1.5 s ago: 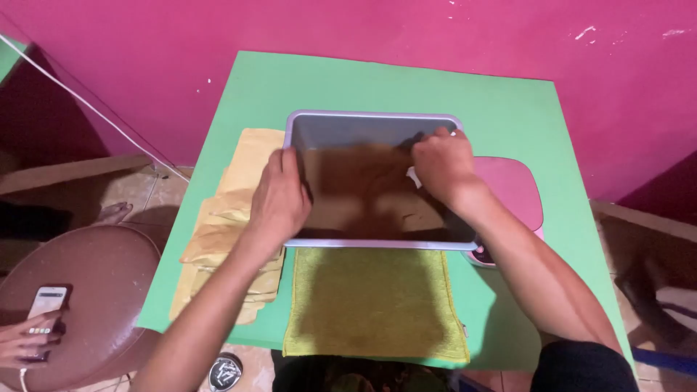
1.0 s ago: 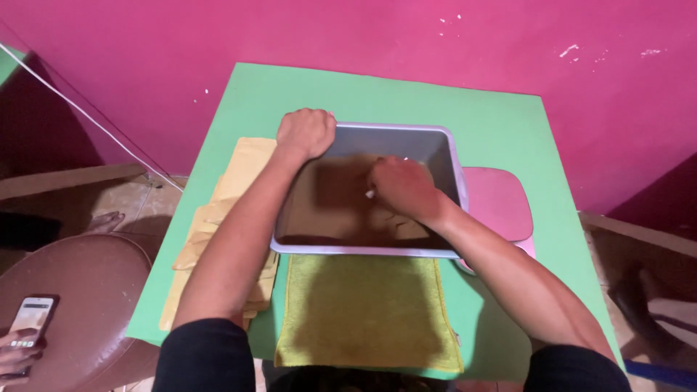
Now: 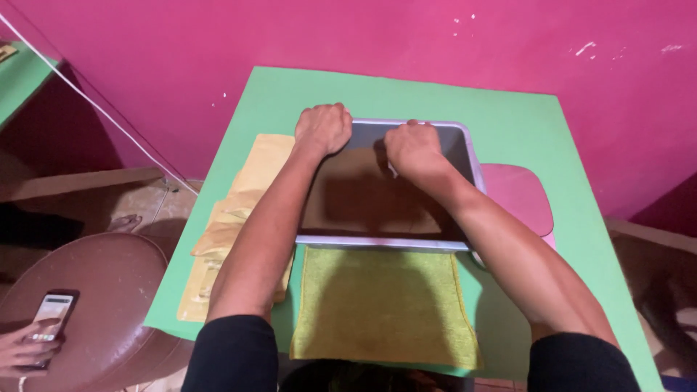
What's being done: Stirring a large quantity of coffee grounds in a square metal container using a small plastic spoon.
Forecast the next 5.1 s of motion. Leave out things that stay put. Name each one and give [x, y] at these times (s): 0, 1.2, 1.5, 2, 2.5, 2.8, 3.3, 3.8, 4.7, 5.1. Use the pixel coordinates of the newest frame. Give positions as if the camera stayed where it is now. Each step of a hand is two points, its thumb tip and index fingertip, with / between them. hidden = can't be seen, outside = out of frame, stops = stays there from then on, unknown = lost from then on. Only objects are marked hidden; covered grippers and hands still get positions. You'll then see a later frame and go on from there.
small white plastic spoon: [393, 168] [428, 164] [443, 178] [428, 202] [398, 176] [420, 179] [421, 167] [366, 162] [394, 154] [426, 150]
left hand: [346, 113]/[338, 122] [347, 114]/[339, 123] [347, 115]/[339, 124] [344, 115]/[337, 123] [346, 115]/[339, 123] [346, 114]/[339, 122] [343, 113]/[339, 125] [330, 99]/[333, 110] [337, 110]/[337, 116] [337, 111]/[337, 118]
right hand: [392, 153]/[397, 152] [429, 149]/[429, 153] [444, 151]/[446, 163] [439, 180]/[437, 187] [394, 186]/[398, 194] [417, 166]/[423, 172] [406, 164]/[411, 171] [361, 173]/[367, 180] [402, 131]/[405, 138] [429, 134]/[431, 136]

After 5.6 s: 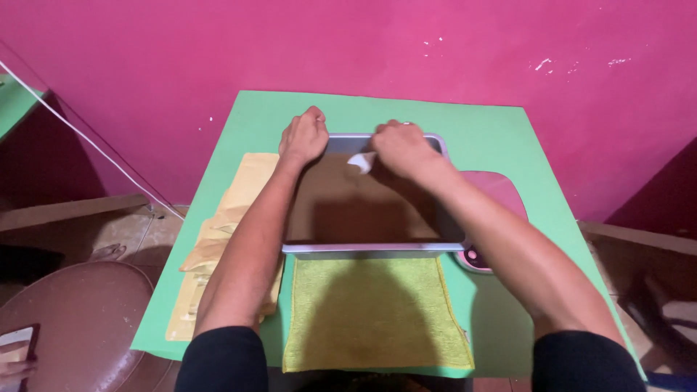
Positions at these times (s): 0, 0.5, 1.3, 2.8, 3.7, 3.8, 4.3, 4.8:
small white plastic spoon: [366, 160] [357, 165] [413, 159] [345, 155] [378, 165] [388, 166] [414, 172] [415, 187]
left hand: [314, 123]/[321, 125] [312, 117]/[320, 119] [312, 118]/[318, 124] [313, 109]/[320, 119] [334, 128]/[332, 142] stops
right hand: [380, 145]/[381, 153] [372, 147]/[374, 154] [431, 146]/[432, 152] [362, 140]/[364, 148] [384, 148]/[388, 153] [397, 146]/[401, 153] [417, 161]/[418, 166] [409, 180]/[411, 188]

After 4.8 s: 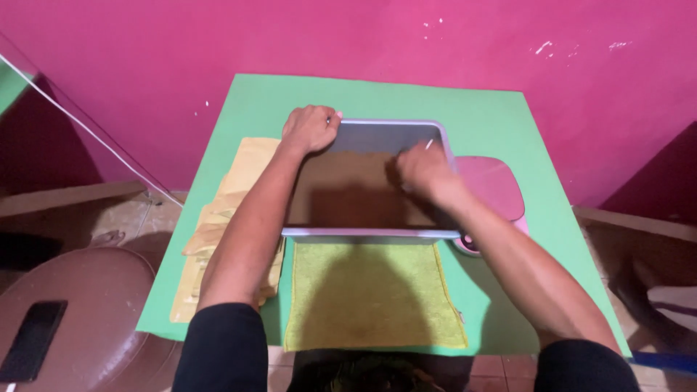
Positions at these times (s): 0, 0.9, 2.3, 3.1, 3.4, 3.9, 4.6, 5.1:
small white plastic spoon: [414, 174] [380, 184] [333, 174] [306, 188] [306, 188] [303, 197] [317, 188] [306, 212]
left hand: [337, 113]/[334, 127] [301, 122]/[301, 120] [292, 113]/[301, 111] [292, 101]/[302, 113] stops
right hand: [408, 168]/[410, 176] [370, 191]/[380, 187] [341, 160]/[342, 167] [306, 171]/[313, 186] [310, 183]/[311, 180] [310, 191]/[314, 193] [328, 174]/[333, 178] [311, 201]/[318, 205]

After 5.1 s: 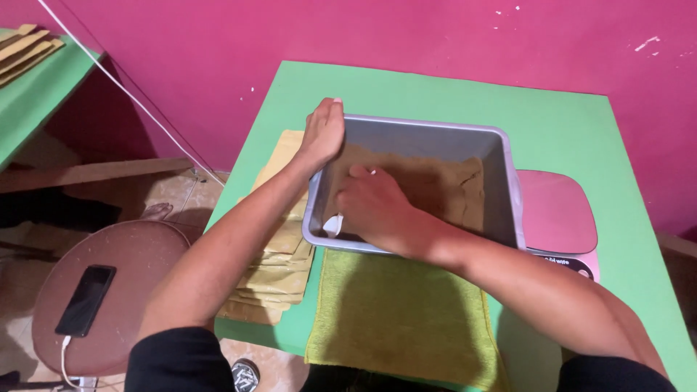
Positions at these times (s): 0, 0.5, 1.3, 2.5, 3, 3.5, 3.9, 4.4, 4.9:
small white plastic spoon: [337, 221] [344, 210] [428, 206] [416, 202] [414, 168] [418, 176] [452, 197] [476, 213] [446, 209]
left hand: [336, 101]/[344, 109] [342, 105]/[347, 116] [399, 117]/[389, 127] [378, 91]/[387, 105] [374, 85]/[387, 100] [385, 94]/[394, 106] [400, 116]/[395, 125] [398, 117]/[392, 128] [387, 103]/[390, 112]
right hand: [343, 209]/[350, 214] [367, 192]/[377, 201] [422, 208]/[429, 204] [412, 201]/[421, 195] [411, 168]/[420, 169] [424, 145]/[428, 153] [459, 170]/[455, 181] [487, 185]/[486, 197] [454, 195]/[456, 200]

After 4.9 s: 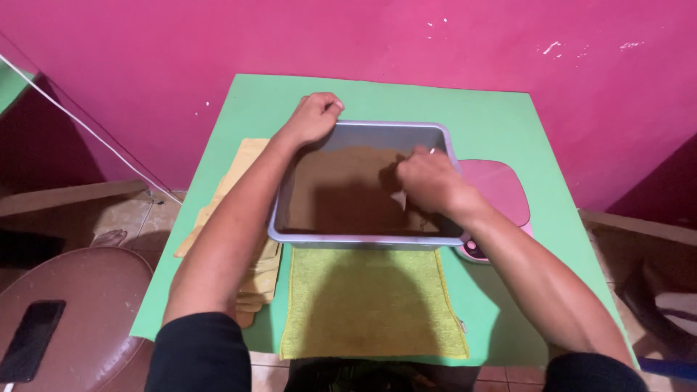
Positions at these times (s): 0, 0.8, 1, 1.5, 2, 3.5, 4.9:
small white plastic spoon: [403, 197] [378, 174] [379, 174] [378, 173] [368, 177] [360, 151] [378, 157]
left hand: [339, 104]/[343, 112] [324, 120]/[317, 123] [324, 119]/[317, 124] [323, 121]/[316, 125] [323, 120]/[316, 126] [303, 107]/[305, 111] [313, 118]/[314, 123]
right hand: [408, 184]/[411, 189] [396, 162]/[384, 164] [391, 164]/[394, 159] [406, 174]/[408, 160] [400, 175]/[395, 176] [362, 135]/[362, 155] [370, 144]/[371, 160]

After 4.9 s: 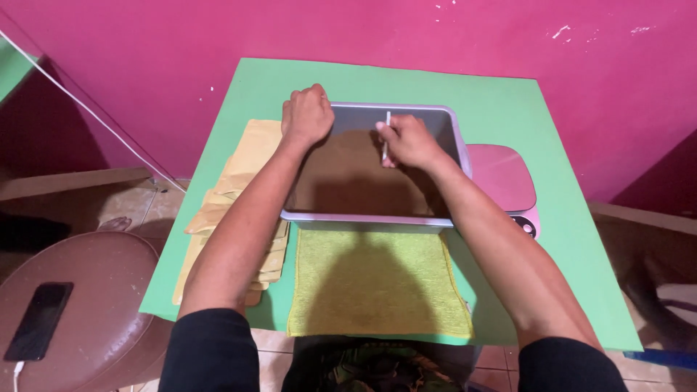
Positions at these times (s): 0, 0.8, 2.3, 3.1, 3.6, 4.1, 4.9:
small white plastic spoon: [387, 139] [372, 136] [344, 127] [367, 146] [347, 166] [368, 157] [378, 168]
left hand: [322, 101]/[322, 106] [322, 103]/[324, 108] [312, 84]/[315, 92] [314, 86]/[317, 93] [315, 86]/[317, 94] [316, 88]/[317, 95] [319, 90]/[319, 97]
right hand: [378, 125]/[379, 142] [378, 111]/[376, 120] [347, 124]/[339, 124] [358, 148]/[353, 147] [341, 167]/[338, 166] [365, 157]/[360, 155] [366, 170]/[365, 171]

